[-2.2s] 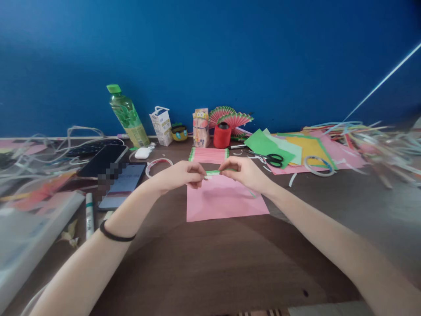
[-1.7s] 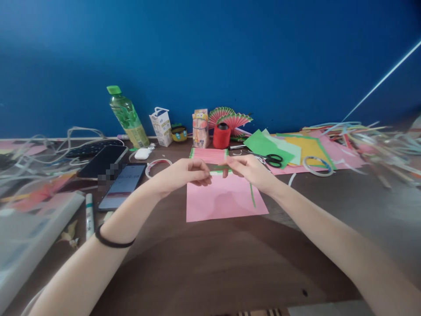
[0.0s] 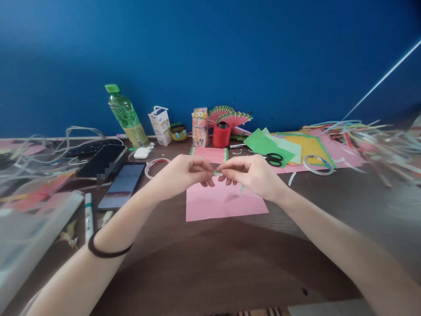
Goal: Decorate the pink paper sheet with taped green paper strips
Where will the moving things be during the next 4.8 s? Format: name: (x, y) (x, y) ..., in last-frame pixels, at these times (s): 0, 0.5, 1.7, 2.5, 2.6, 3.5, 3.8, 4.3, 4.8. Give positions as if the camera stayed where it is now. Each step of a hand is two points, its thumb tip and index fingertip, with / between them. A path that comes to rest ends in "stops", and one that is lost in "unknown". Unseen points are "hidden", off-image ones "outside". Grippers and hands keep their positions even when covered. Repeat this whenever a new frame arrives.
narrow green paper strip: (241, 188) (237, 186) (235, 187) (239, 191) (240, 190) (241, 191) (240, 192) (239, 193) (225, 180)
left hand: (212, 175)/(214, 177) (211, 174)/(213, 177) (210, 176)/(212, 179) (213, 176)/(215, 181) (213, 177)/(215, 181) (215, 173)/(217, 181) (216, 174)/(218, 184) (215, 182)/(213, 191) (200, 180)/(197, 185)
right hand: (222, 173)/(215, 173) (222, 173)/(214, 173) (219, 174)/(214, 172) (219, 176)/(219, 182) (219, 176)/(220, 181) (223, 179)/(221, 183) (223, 181)/(220, 185) (222, 183)/(224, 189) (235, 179)/(237, 183)

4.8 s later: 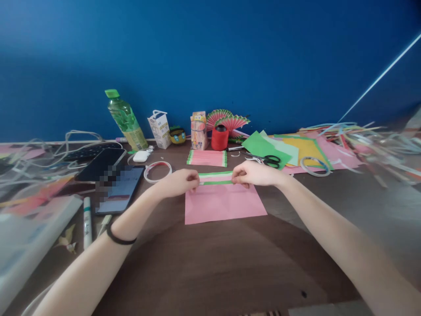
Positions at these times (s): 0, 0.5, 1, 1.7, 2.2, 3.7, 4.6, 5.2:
narrow green paper strip: (224, 183) (220, 188) stops
white tape roll with red core: (157, 171) (157, 171) (174, 162) (212, 168) (210, 165) (204, 165) (204, 167) (208, 173)
black-handled scissors: (266, 160) (266, 160) (266, 160) (266, 160) (266, 160) (265, 158) (255, 170) (248, 174)
left hand: (199, 183)/(196, 188) (185, 179)/(183, 181) (181, 166)/(179, 168) (220, 184)/(222, 163) (217, 178)/(218, 161) (205, 168)/(201, 168) (204, 169)/(200, 169) (207, 175)/(204, 172)
right hand: (234, 182)/(236, 186) (233, 187)/(237, 189) (230, 174)/(230, 177) (222, 171)/(212, 157) (225, 172)/(208, 156) (270, 161)/(266, 156) (257, 173)/(245, 170) (254, 178)/(239, 177)

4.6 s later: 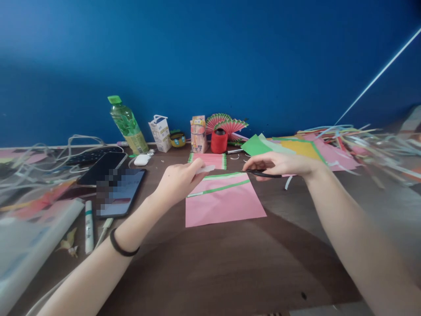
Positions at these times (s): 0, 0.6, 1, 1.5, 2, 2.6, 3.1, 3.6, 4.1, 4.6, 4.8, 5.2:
white tape roll with red core: (204, 170) (207, 176) (207, 176) (207, 176) (207, 176) (207, 176) (206, 176) (204, 172) (208, 181) (213, 176) stops
black-handled scissors: (253, 172) (247, 177) (245, 177) (245, 177) (244, 177) (245, 177) (244, 177) (252, 170) (271, 162) stops
left hand: (204, 172)/(200, 172) (208, 178)/(205, 175) (207, 179)/(204, 176) (208, 178)/(204, 177) (208, 180)/(203, 179) (208, 179)/(203, 179) (208, 179)/(203, 180) (204, 175)/(200, 171) (210, 171)/(214, 168) (213, 177)/(219, 172) (212, 176)/(217, 169) (217, 176)/(215, 175)
right hand: (256, 175)/(244, 173) (253, 180)/(239, 179) (256, 180)/(240, 180) (255, 180)/(241, 181) (255, 181)/(242, 181) (256, 181)/(243, 182) (255, 181)/(243, 182) (252, 173)/(248, 174) (267, 163)/(269, 164) (260, 159)/(256, 157) (241, 158)/(237, 160) (218, 182)/(216, 174)

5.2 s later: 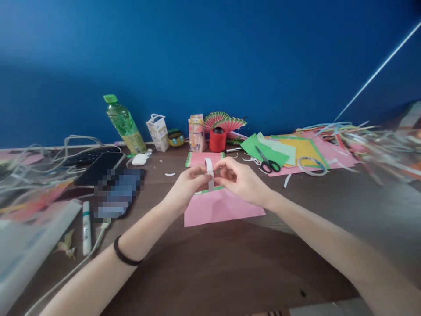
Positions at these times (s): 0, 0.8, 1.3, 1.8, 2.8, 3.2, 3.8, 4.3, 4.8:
white tape roll with red core: (210, 173) (207, 173) (203, 173) (205, 173) (214, 179) (215, 182) (163, 166) (164, 168) (167, 170)
small white tape piece: hidden hidden hidden hidden hidden (220, 170) (221, 171) (218, 177) (224, 180)
left hand: (215, 175)/(213, 174) (216, 179)/(216, 171) (210, 176)/(211, 167) (213, 184)/(213, 167) (218, 183)/(227, 181) (218, 183)/(223, 185) (173, 172)/(176, 173) (175, 169)/(175, 174) (196, 173)/(203, 172)
right hand: (216, 181)/(214, 174) (219, 181)/(220, 185) (217, 185)/(220, 186) (217, 183)/(221, 183) (226, 168)/(232, 160) (230, 166)/(232, 156) (226, 164)/(230, 158) (221, 173)/(225, 169) (229, 175)/(234, 173)

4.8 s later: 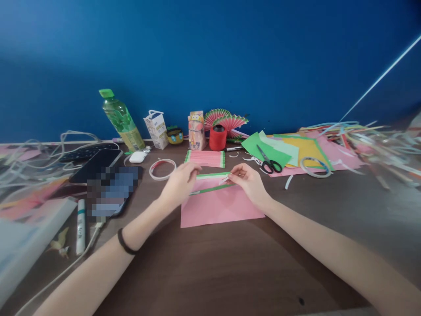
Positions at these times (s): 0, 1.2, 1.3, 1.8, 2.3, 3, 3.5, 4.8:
left hand: (194, 172)/(201, 172) (197, 189)/(209, 181) (197, 189)/(209, 181) (210, 190)/(209, 190) (209, 190)/(209, 189) (201, 189)/(210, 191) (201, 188)/(210, 191) (209, 187)/(211, 191)
right hand: (227, 175)/(233, 174) (222, 180)/(227, 179) (222, 181)/(227, 180) (224, 180)/(229, 179) (225, 181)/(229, 179) (223, 182)/(228, 180) (223, 182)/(227, 181) (223, 184)/(226, 185)

